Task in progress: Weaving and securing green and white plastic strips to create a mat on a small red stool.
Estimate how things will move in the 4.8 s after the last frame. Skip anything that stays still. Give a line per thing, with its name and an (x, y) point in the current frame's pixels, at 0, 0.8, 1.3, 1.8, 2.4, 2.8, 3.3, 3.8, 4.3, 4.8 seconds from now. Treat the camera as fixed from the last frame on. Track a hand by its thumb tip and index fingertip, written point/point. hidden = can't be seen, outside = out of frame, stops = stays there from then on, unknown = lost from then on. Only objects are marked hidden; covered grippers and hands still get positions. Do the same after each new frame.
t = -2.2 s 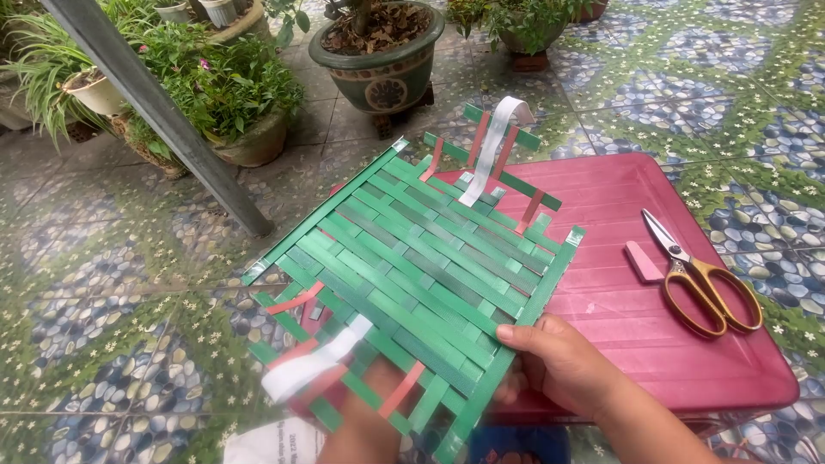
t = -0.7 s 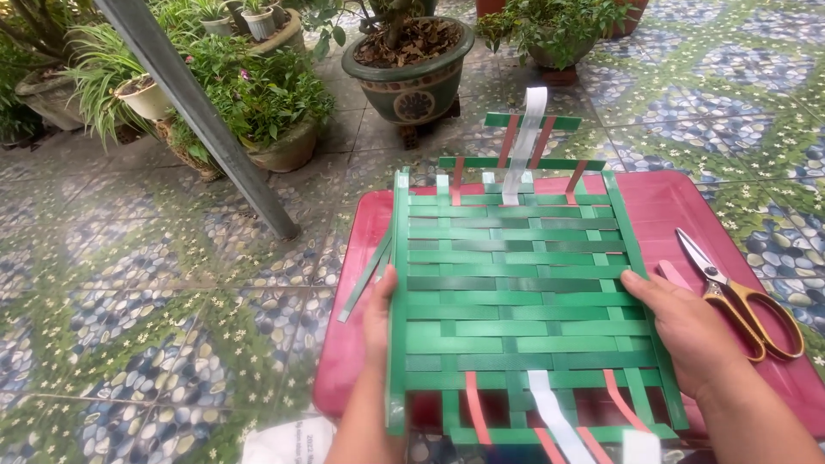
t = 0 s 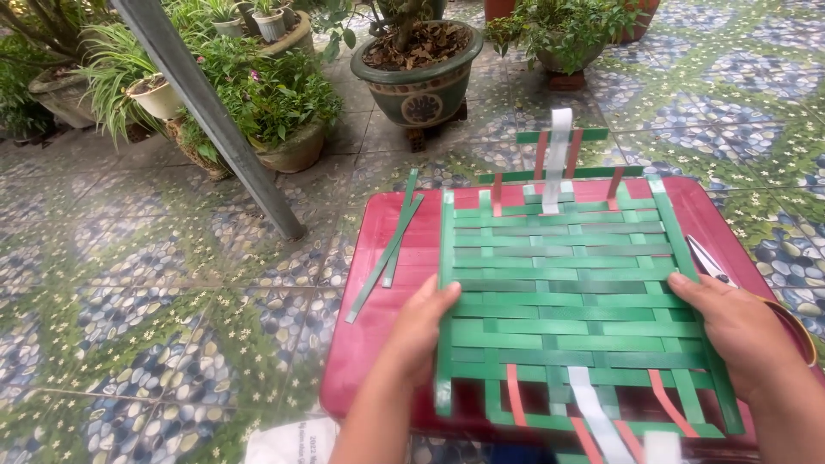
woven green plastic mat: (567, 284) (557, 303) (549, 307) (549, 303) (549, 303) (547, 304) (527, 296) (537, 300) (540, 307) (557, 322)
green plastic strip: (385, 258) (416, 228) (454, 227) (684, 295) (715, 280) (711, 288) (716, 278) (787, 275) outside outside
green plastic strip: (401, 228) (409, 215) (405, 228) (574, 267) (443, 241) (451, 249) (494, 289) (501, 292) (516, 387) (577, 436)
left hand: (455, 283)/(465, 271) (396, 266)/(382, 263) (390, 276)/(388, 288) (509, 318)/(511, 322) (431, 286)/(430, 284) (441, 304)/(434, 304) (437, 311)/(439, 297) (440, 364)/(452, 319) (484, 409)/(473, 387) (557, 446)/(516, 419)
right hand: (671, 277)/(686, 278) (653, 295)/(673, 296) (659, 290)/(655, 284) (616, 291)/(588, 275) (742, 252)/(699, 266) (710, 265)/(671, 277) (744, 256)/(698, 266) (779, 257)/(728, 261) (816, 253)/(765, 250) outside/(775, 251)

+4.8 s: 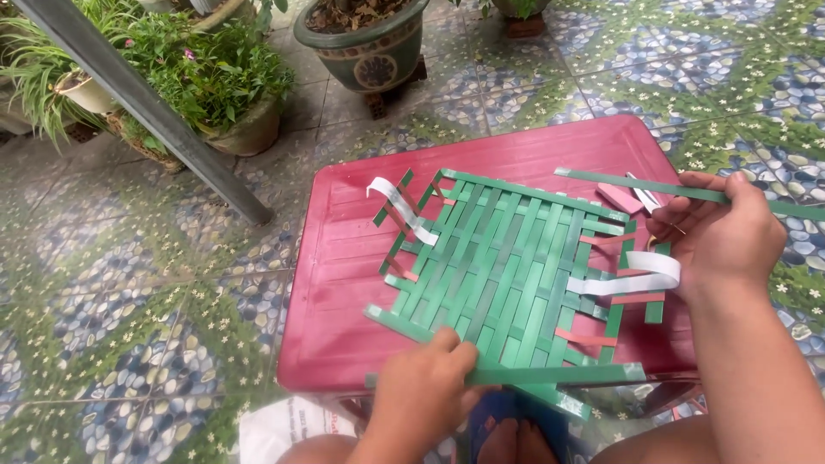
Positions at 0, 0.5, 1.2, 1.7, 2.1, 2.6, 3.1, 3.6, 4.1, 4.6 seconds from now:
woven green plastic mat: (496, 273) (484, 271) (455, 245) (449, 244) (449, 244) (448, 244) (446, 246) (448, 244) (445, 242) (439, 245)
green plastic strip: (696, 193) (686, 202) (701, 200) (672, 243) (546, 280) (539, 294) (534, 296) (536, 298) (545, 280) (621, 249)
green plastic strip: (509, 376) (515, 381) (500, 310) (269, 194) (320, 263) (332, 275) (320, 272) stops
left hand: (499, 388)/(459, 368) (493, 397)/(466, 371) (500, 320)/(466, 319) (286, 239)/(293, 251) (321, 279)/(317, 272) (330, 324)/(345, 271) (442, 338)/(443, 269) (443, 333)/(447, 276) (448, 329)/(445, 276) (483, 306)/(493, 301)
right hand: (734, 177)/(686, 178) (698, 186)/(662, 188) (724, 189)/(700, 188) (675, 212)/(651, 227) (541, 305)/(528, 271) (535, 334)/(519, 272) (530, 335)/(517, 274) (530, 332)/(517, 275) (534, 298)/(521, 261) (641, 210)/(573, 233)

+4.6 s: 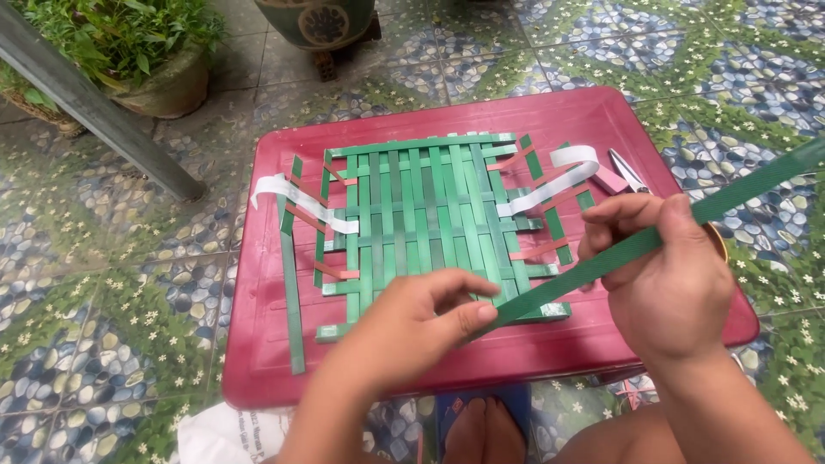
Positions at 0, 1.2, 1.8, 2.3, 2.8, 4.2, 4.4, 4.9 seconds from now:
green plastic strip: (651, 240) (680, 292) (689, 251) (704, 244) (687, 237) (673, 233) (666, 231) (647, 227)
left hand: (492, 310)/(497, 300) (400, 297)/(405, 316) (279, 250)/(292, 282) (273, 267)/(268, 313) (419, 290)/(413, 280) (494, 303)/(481, 257) stops
right hand: (679, 194)/(591, 220) (706, 236)/(658, 255) (711, 232)/(711, 223) (671, 226)/(670, 239) (655, 223)/(648, 228) (637, 218)/(631, 234) (634, 216)/(627, 235) (616, 216)/(605, 243)

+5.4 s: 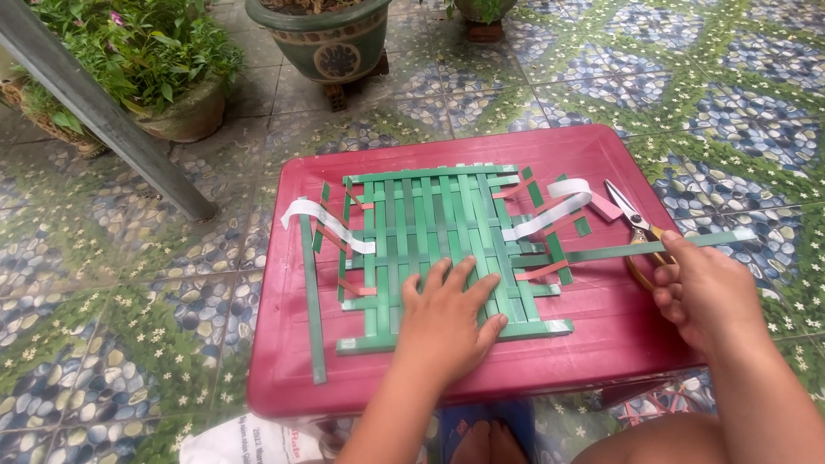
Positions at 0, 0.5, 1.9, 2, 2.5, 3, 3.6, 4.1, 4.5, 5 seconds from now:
green plastic strip: (635, 250) (661, 256) (651, 284) (650, 284) (657, 293) (654, 287) (648, 282) (651, 288) (651, 291) (660, 297)
left hand: (504, 316)/(495, 278) (501, 324)/(496, 282) (501, 319)/(495, 284) (500, 319)/(494, 284) (501, 319)/(494, 284) (502, 319)/(494, 284) (501, 318)/(493, 285) (500, 320)/(493, 284) (565, 390)/(538, 417) (486, 327)/(487, 331)
right hand: (659, 232)/(665, 258) (578, 280)/(570, 257) (574, 275)/(568, 271) (575, 277)/(569, 275) (578, 277)/(574, 281) (579, 276)/(575, 284) (577, 280)/(567, 279) (576, 278)/(563, 269) (572, 280)/(558, 260) (567, 278)/(556, 262)

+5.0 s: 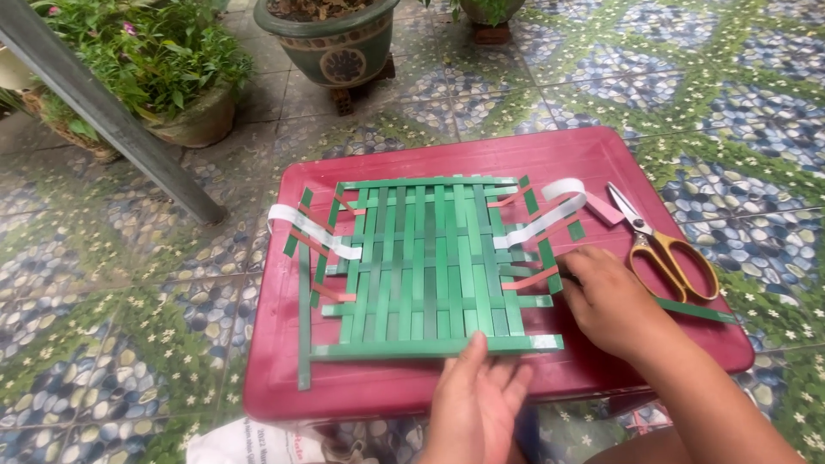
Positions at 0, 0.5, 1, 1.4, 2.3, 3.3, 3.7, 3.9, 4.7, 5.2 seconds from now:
woven green plastic mat: (427, 263) (406, 259) (401, 249) (399, 246) (390, 252) (397, 251) (402, 249) stops
green plastic strip: (660, 303) (658, 328) (659, 353) (659, 348) (622, 308) (575, 296) (540, 306) (528, 300) (527, 295) (522, 295)
left hand: (478, 333)/(481, 336) (442, 309)/(445, 325) (428, 293)/(441, 277) (444, 311)/(452, 302) (443, 319)/(447, 288) (444, 320)/(448, 304) (439, 303)/(449, 286) (435, 303)/(443, 284) (438, 303)/(451, 283) (442, 306)/(455, 286)
right hand: (565, 283)/(554, 266) (542, 293)/(540, 284) (523, 295)/(524, 286) (522, 300)/(520, 281) (476, 285)/(463, 271) (587, 300)/(580, 285) (523, 315)/(528, 306) (523, 309)/(529, 311) stops

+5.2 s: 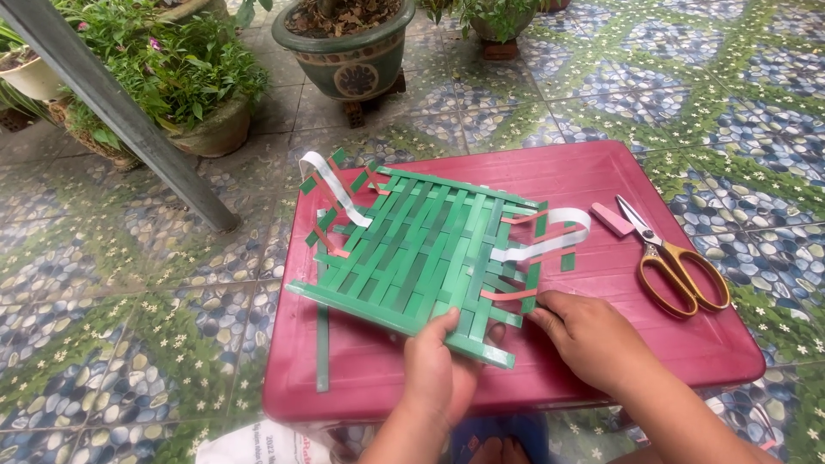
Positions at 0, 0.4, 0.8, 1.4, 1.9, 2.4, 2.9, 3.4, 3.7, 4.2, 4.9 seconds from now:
woven green plastic mat: (423, 254) (434, 255) (442, 255) (441, 256) (440, 258) (444, 258) (439, 257) (446, 257) (444, 257) (445, 257) (449, 262)
green plastic strip: (535, 303) (552, 304) (706, 368) (708, 368) (566, 317) (565, 315) (554, 312) (573, 312) stops
left hand: (458, 311)/(470, 292) (464, 311)/(477, 293) (466, 313)/(475, 293) (468, 316)/(474, 296) (471, 316)/(475, 296) (472, 315)/(482, 296) (471, 315)/(485, 297) (472, 317)/(482, 297) (470, 316)/(480, 297) (474, 318)/(483, 297) (433, 298)/(451, 279)
right hand: (534, 312)/(539, 320) (548, 313)/(552, 314) (552, 311)/(560, 311) (556, 313)/(571, 324) (559, 317)/(566, 324) (554, 316)/(561, 322) (537, 311)/(557, 326) (556, 316)/(574, 333) (555, 312)/(564, 326) (561, 312)/(579, 326) (564, 312)/(584, 333)

